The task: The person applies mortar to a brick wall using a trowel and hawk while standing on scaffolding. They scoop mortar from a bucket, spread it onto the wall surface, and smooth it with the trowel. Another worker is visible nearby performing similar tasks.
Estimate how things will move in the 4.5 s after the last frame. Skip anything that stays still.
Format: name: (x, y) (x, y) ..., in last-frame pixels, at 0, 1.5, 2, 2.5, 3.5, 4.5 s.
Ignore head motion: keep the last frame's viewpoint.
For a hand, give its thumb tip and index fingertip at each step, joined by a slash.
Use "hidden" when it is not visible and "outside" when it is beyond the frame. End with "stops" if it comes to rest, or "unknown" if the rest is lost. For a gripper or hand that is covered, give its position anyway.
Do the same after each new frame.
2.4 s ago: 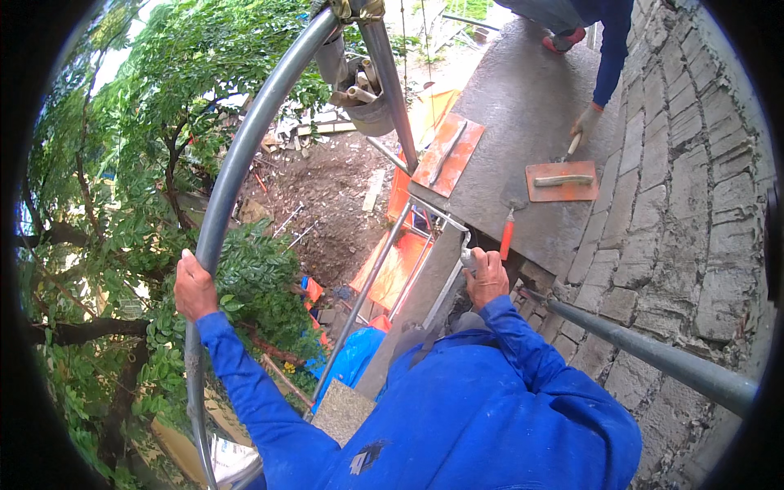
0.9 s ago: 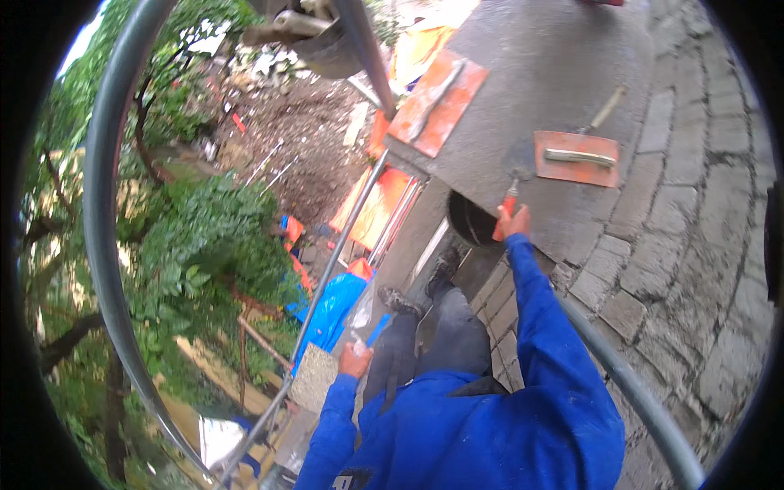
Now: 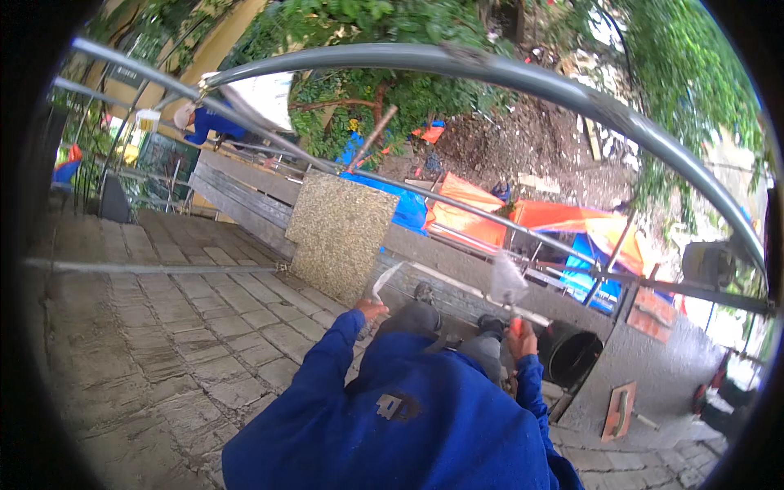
pointed trowel with grey wrapped handle: (381, 285) (216, 116) (241, 56) (244, 63) (243, 62) (240, 71)
pointed trowel with orange handle: (511, 298) (326, 10) (352, 14) (261, 55) (249, 77) hidden
left hand: (387, 312)/(379, 311) (221, 142)/(219, 142) (230, 86)/(229, 74) stops
right hand: (509, 333)/(519, 326) (314, 35)/(329, 27) (326, 33)/(346, 18) (294, 42)/(285, 42) (276, 75)/(275, 78) (280, 92)/(286, 88)

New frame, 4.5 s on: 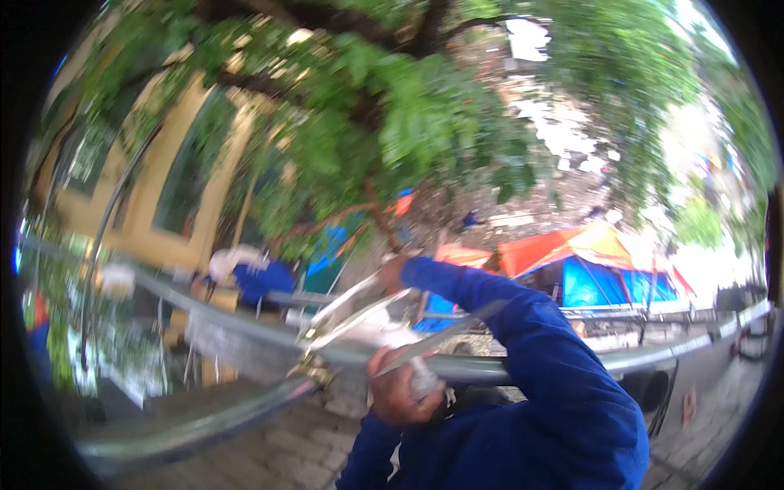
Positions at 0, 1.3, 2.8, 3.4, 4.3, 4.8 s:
pointed trowel with grey wrapped handle: (441, 342) (626, 288) (661, 452) (662, 447) (667, 423) (693, 368)
left hand: (442, 382)/(431, 352) (603, 337)/(587, 312) (643, 470)/(641, 459) (744, 302)/(738, 281) (735, 264)/(719, 258) (741, 286)/(730, 286)
right hand: (393, 287)/(392, 275) (507, 476)/(505, 476) (629, 465)/(634, 458) (645, 455)/(643, 455) (655, 424)/(652, 425) (681, 372)/(679, 374)

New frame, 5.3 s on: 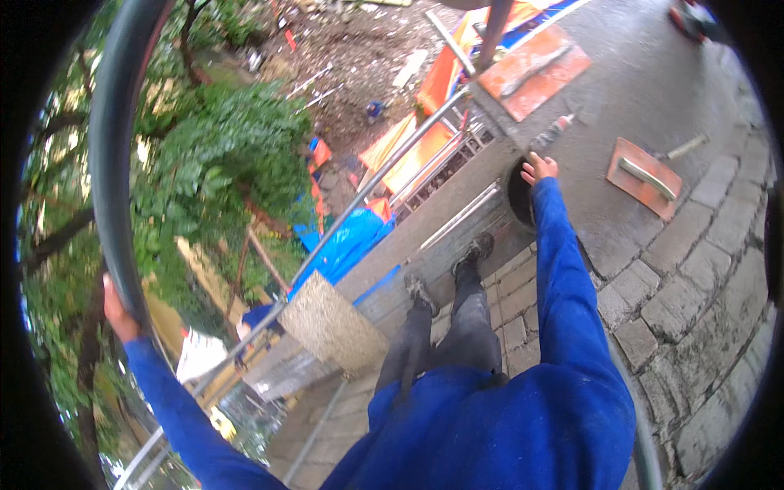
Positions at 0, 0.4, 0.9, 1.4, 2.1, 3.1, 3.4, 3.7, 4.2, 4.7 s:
left hand: (106, 280)/(121, 269) (115, 265)/(121, 255) (118, 263)/(139, 258) (131, 249)/(139, 242) (118, 262)/(142, 252) (118, 261)/(138, 243) (117, 267)/(137, 252) (117, 265)/(136, 250) (116, 270)/(136, 255) (115, 271)/(138, 257)
right hand: (531, 154)/(543, 158) (463, 274)/(467, 268) (469, 252)/(472, 245) (486, 289)/(493, 279) (489, 327)/(497, 320) (489, 330)/(496, 323) (483, 332)/(492, 324) (485, 326)/(496, 317) (484, 322)/(494, 314) (485, 315)/(493, 309)

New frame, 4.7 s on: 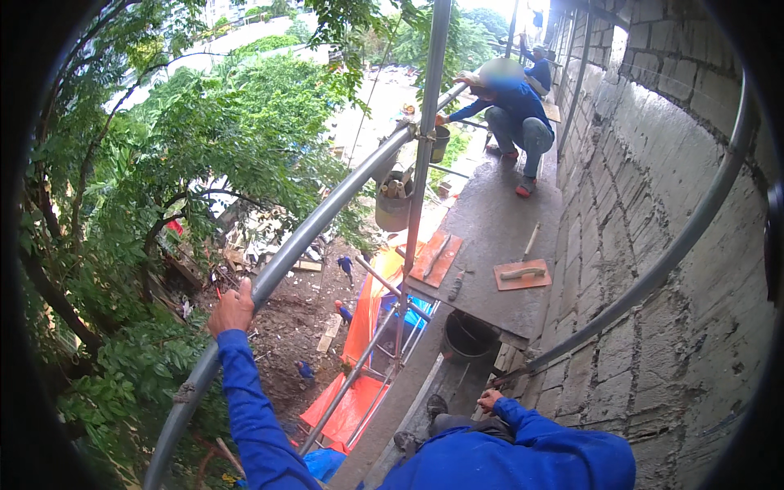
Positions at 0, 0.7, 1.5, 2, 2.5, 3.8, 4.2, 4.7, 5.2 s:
left hand: (246, 280)/(239, 301) (246, 281)/(237, 300) (245, 281)/(237, 301) (244, 281)/(237, 303) (243, 281)/(236, 304) (234, 261)/(229, 286) (249, 244)/(241, 270) (230, 263)/(223, 286) (228, 259)/(238, 286)
right hand: (476, 402)/(479, 399) (474, 401)/(478, 397) (477, 401)/(481, 399) (477, 400)/(483, 395) (478, 401)/(482, 399) (495, 325)/(497, 326) (504, 242)/(503, 242) (513, 183)/(517, 181) (519, 180)/(529, 177)

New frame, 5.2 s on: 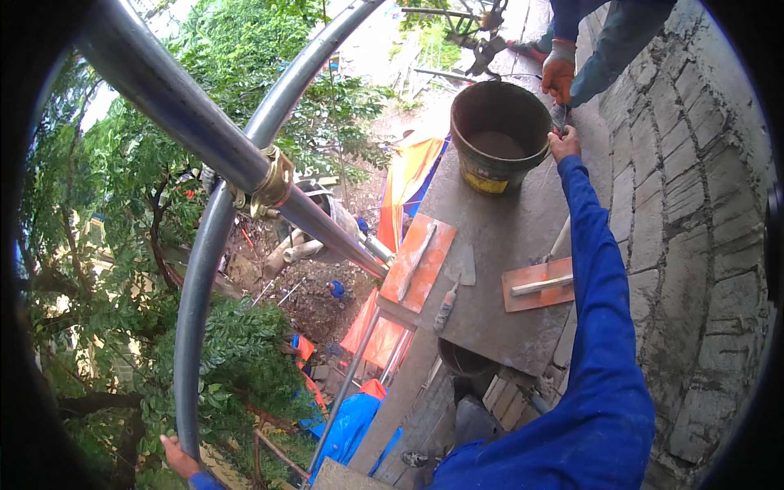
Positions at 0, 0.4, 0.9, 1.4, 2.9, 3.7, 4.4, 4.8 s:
dark green bucket with yellow label: (500, 136) (500, 136) (482, 146) (493, 209) outside outside outside outside
left hand: (160, 436)/(181, 442) (158, 436)/(178, 441) (158, 437)/(176, 438) (157, 439)/(174, 438) (374, 483)/(379, 470) outside outside outside
right hand: (549, 134)/(567, 127) (551, 126)/(571, 123) (526, 107)/(526, 118) (564, 178)/(556, 192) outside outside outside outside

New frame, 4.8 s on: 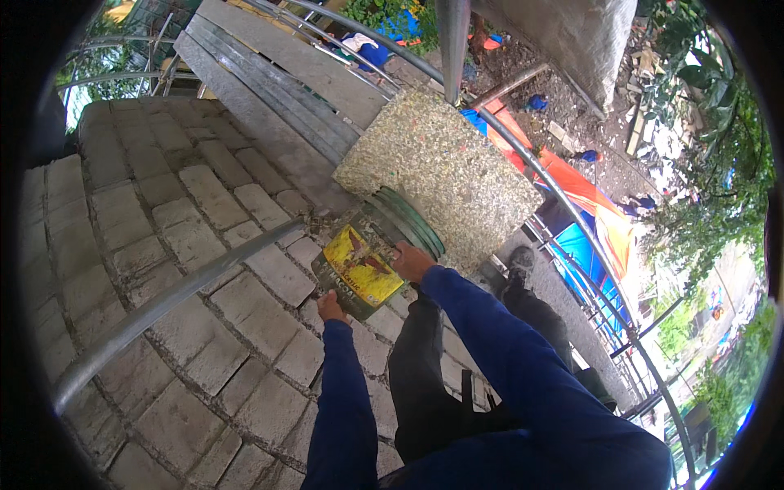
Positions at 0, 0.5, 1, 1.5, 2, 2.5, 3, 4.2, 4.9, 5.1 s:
dark green bucket with yellow label: (376, 251) (398, 237) (419, 225) (332, 219) (390, 205) (378, 202) (458, 313) outside (635, 484) (634, 478)
left hand: (330, 291)/(330, 293) (376, 269)/(368, 268) (366, 251)/(376, 249) (269, 280)/(276, 263) (346, 216)/(337, 222) (334, 218)/(331, 219) (372, 371)/(370, 353) unknown
right hand: (393, 261)/(399, 255) (411, 246)/(417, 235) (459, 212)/(463, 213) (369, 241)/(392, 198) (425, 189)/(437, 187) (404, 185)/(423, 167) (518, 434)/(526, 398) outside outside outside

